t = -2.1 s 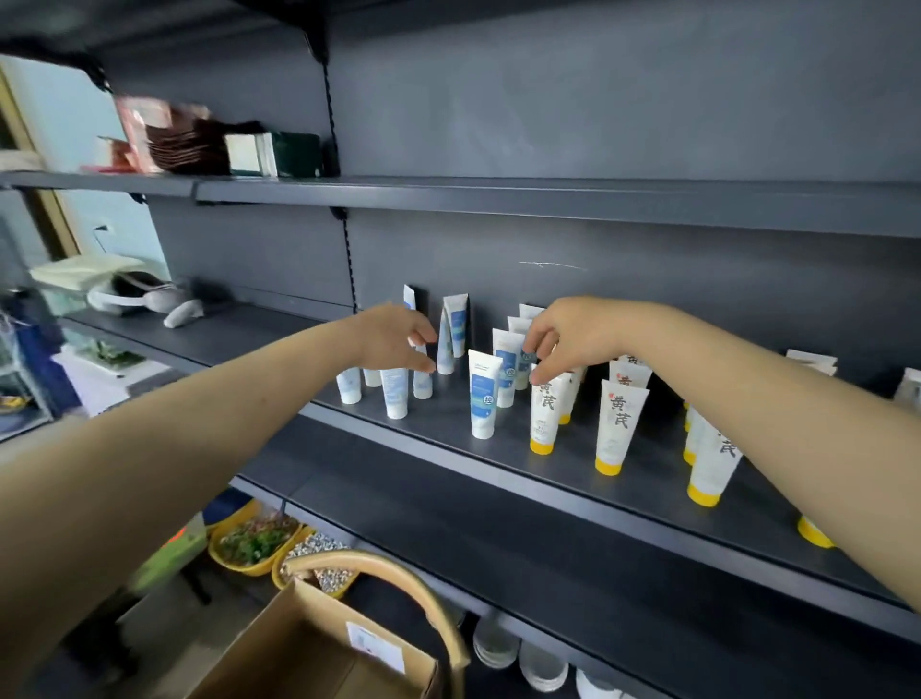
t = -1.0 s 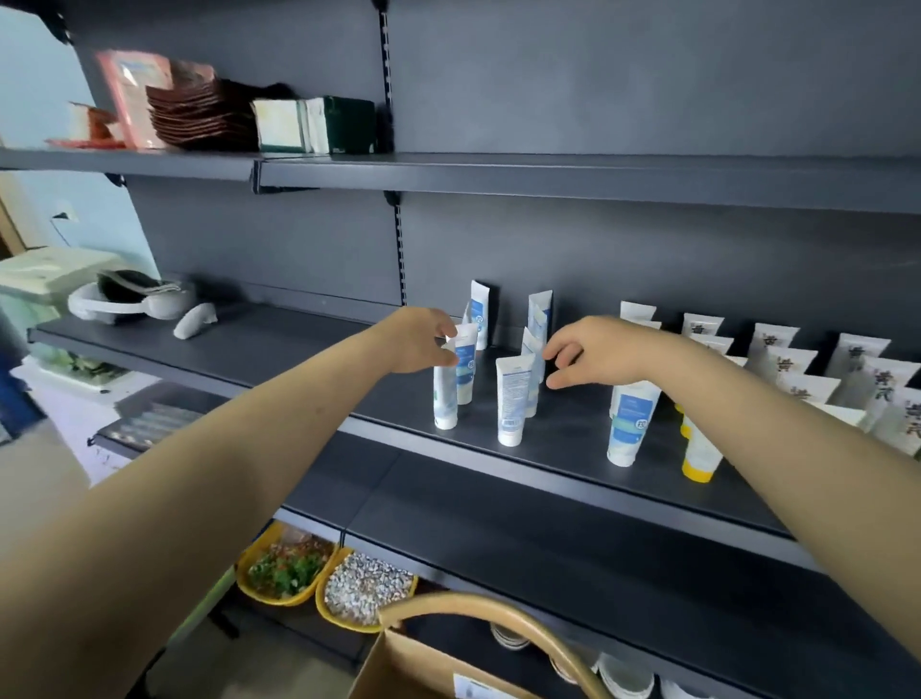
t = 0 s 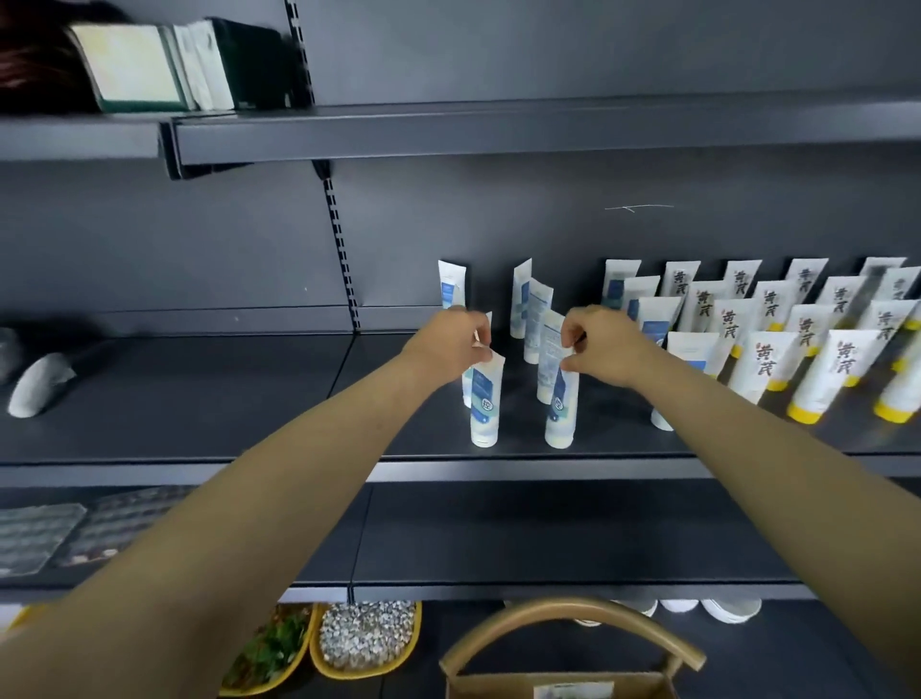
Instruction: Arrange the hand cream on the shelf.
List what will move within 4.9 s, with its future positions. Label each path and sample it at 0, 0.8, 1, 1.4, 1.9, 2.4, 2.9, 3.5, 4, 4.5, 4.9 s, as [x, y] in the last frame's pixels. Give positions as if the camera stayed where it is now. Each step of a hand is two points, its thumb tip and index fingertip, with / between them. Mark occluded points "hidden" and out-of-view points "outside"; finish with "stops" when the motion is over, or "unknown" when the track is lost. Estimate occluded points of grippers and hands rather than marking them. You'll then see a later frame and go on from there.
white and blue hand cream tube: [468, 383] [468, 383] [468, 383] [468, 383] [476, 358] [473, 354] [489, 345] stops
white and blue hand cream tube: [550, 357] [550, 357] [550, 357] [550, 357] [556, 361] [551, 364] [564, 352] [572, 355] stops
white and blue hand cream tube: hidden [457, 352] [457, 352] [457, 352] [457, 352] [457, 352] [457, 352] [457, 352] [460, 332] [464, 332] [467, 331]
left hand: [486, 354]/[482, 345] [485, 363]/[486, 354] [485, 364]/[487, 352] [478, 330]/[479, 313] [486, 325]/[490, 319] [478, 321]/[480, 319] [491, 314]/[494, 312] [485, 292]/[490, 284] [459, 292]/[464, 289] [468, 284]/[464, 287] [471, 290]/[468, 292]
right hand: [562, 368]/[566, 348] [580, 362]/[567, 344] [586, 363]/[571, 345] [568, 327]/[566, 313] [551, 320]/[547, 306] [550, 324]/[551, 320] [568, 315]/[563, 314] [559, 297]/[554, 290] [540, 288]/[538, 285] [545, 294]/[540, 289] [533, 289]/[534, 285]

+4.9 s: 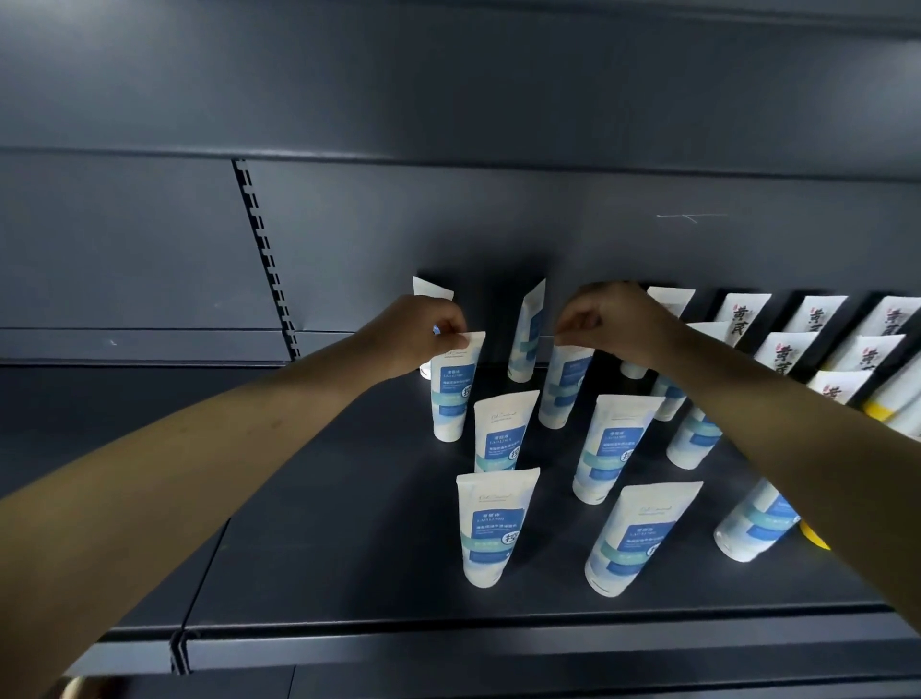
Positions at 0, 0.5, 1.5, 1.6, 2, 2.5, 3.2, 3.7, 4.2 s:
white and blue hand cream tube: [453, 386] [492, 372] [503, 372] stops
white and blue hand cream tube: [566, 382] [590, 380] stops
white and blue hand cream tube: [430, 324] [430, 324] [436, 331] [433, 331] [442, 335] [493, 319] [490, 319] [492, 318] [494, 311]
white and blue hand cream tube: [527, 333] [527, 333] [527, 333] [529, 327] [547, 334] [573, 339] [571, 333] stops
left hand: [464, 336]/[458, 337] [498, 334]/[493, 335] [434, 305]/[448, 283] [437, 298]/[444, 283] [449, 301]/[455, 294] [493, 303]/[495, 292] [487, 297]/[496, 284] [490, 300]/[497, 284] [511, 355]/[509, 339]
right hand: [557, 340]/[558, 332] [600, 339]/[586, 328] [543, 300]/[526, 273] [542, 302]/[528, 284] [560, 298]/[556, 292] [580, 298]/[572, 290] [575, 298]/[569, 286] [578, 299]/[565, 277] [601, 359]/[587, 330]

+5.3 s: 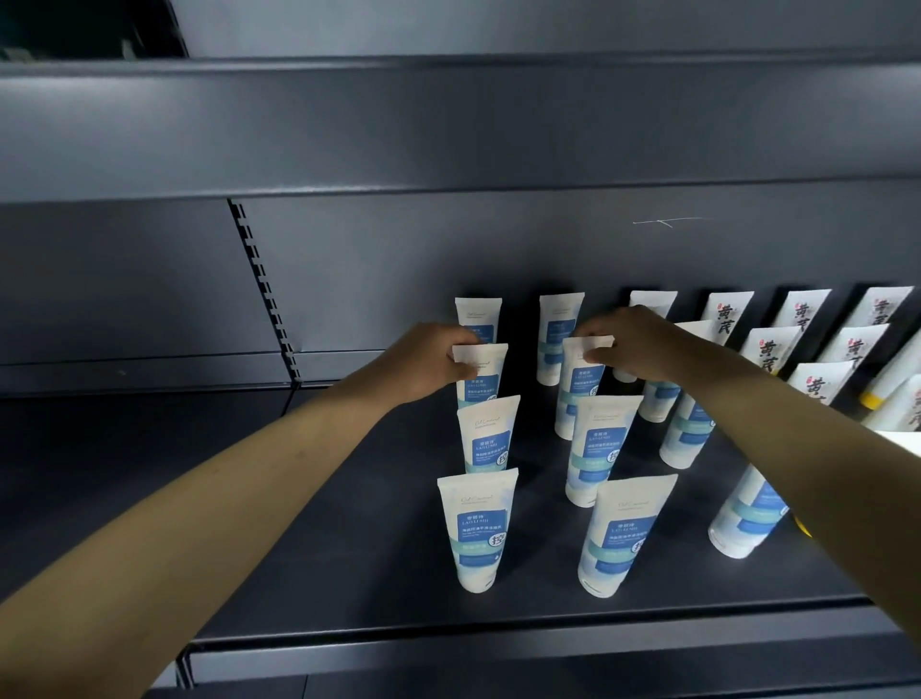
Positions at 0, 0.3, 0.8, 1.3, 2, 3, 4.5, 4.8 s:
white and blue hand cream tube: [599, 447] [599, 447] [599, 444] [625, 436] [622, 432] [624, 434] [607, 431] [610, 433]
left hand: [476, 369]/[480, 344] [472, 355]/[474, 329] [490, 426]/[492, 413] [482, 419]/[485, 407] [478, 425]/[475, 408] [479, 423]/[473, 413] [490, 422]/[490, 412] [501, 406]/[493, 402]
right hand: [587, 352]/[571, 329] [601, 343]/[589, 335] [590, 436]/[577, 403] [627, 422]/[610, 391] [623, 421]/[611, 392] [622, 419]/[619, 391] [616, 404]/[602, 381] [619, 395]/[605, 389]

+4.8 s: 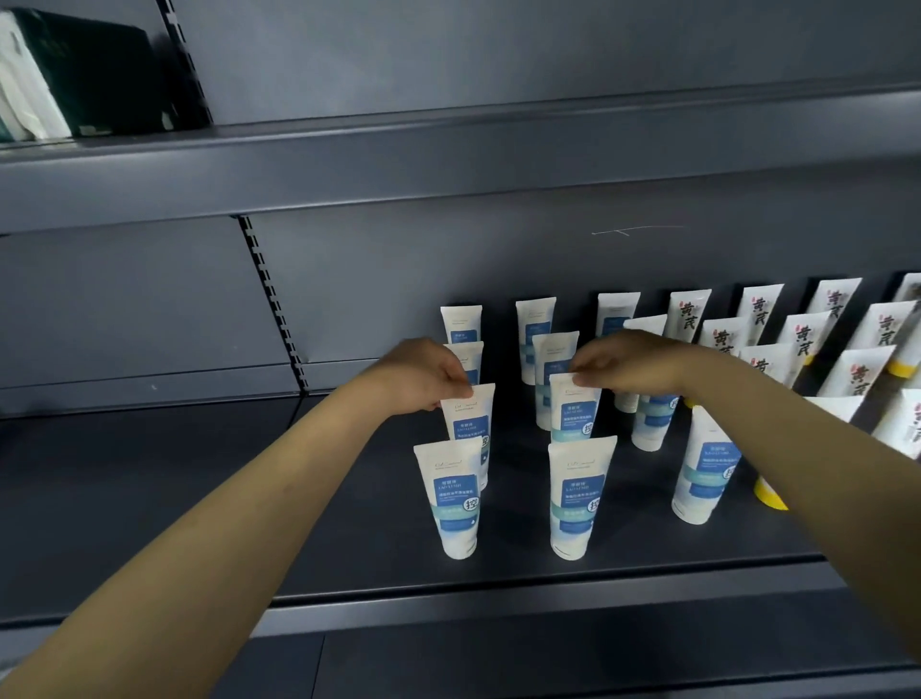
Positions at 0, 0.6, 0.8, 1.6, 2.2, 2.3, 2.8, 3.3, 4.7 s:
left hand: [472, 389]/[467, 388] [464, 362]/[464, 343] [467, 361]/[465, 346] [441, 346]/[445, 321] [464, 417]/[464, 394] [459, 405]/[461, 372] [465, 400]/[465, 388] [470, 398]/[465, 390] [466, 467]/[465, 464]
right hand: [574, 376]/[565, 374] [564, 350]/[556, 332] [562, 347]/[557, 337] [573, 335]/[561, 319] [594, 391]/[582, 376] [589, 390]/[579, 366] [589, 381]/[574, 367] [590, 380]/[575, 367] [588, 456]/[581, 450]

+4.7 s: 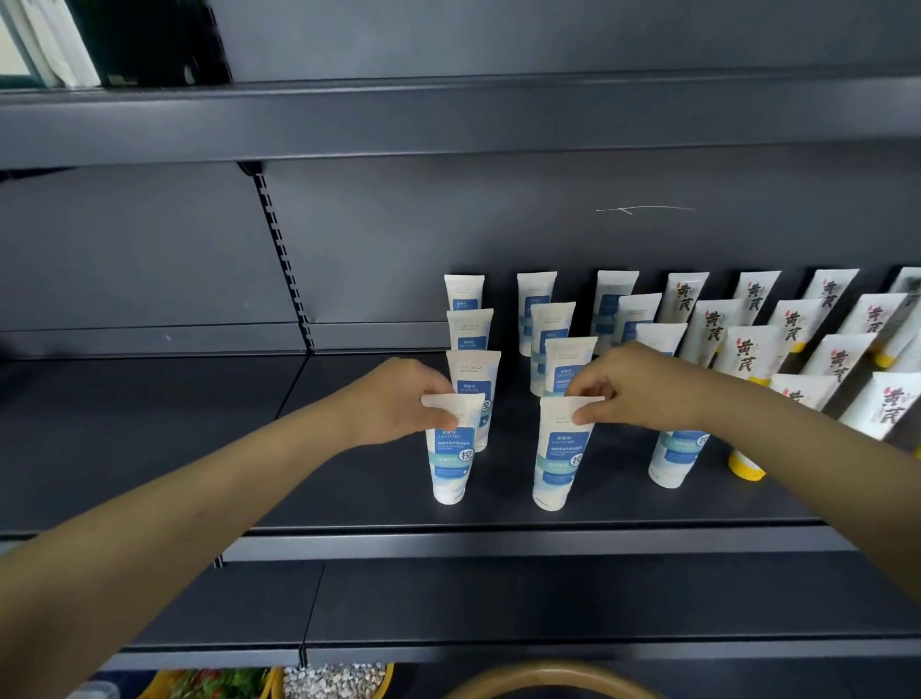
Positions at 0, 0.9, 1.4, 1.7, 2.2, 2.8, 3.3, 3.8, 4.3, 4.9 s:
white and blue hand cream tube: [452, 448] [482, 449] stops
white and blue hand cream tube: [563, 453] [596, 447] [591, 443] [591, 444] [593, 446] [594, 446] [583, 448] stops
left hand: [457, 419]/[456, 417] [484, 415]/[486, 407] [483, 416]/[485, 409] [482, 417]/[485, 411] [520, 389]/[524, 368] [590, 401]/[596, 396] [614, 392]/[608, 360] [825, 492]/[802, 432] outside outside/[893, 348]
right hand: [570, 415]/[565, 410] [603, 419]/[592, 407] [600, 412]/[591, 403] [598, 412]/[587, 399] [674, 391]/[653, 372] [725, 391]/[701, 377] [778, 400]/[754, 372] outside outside outside

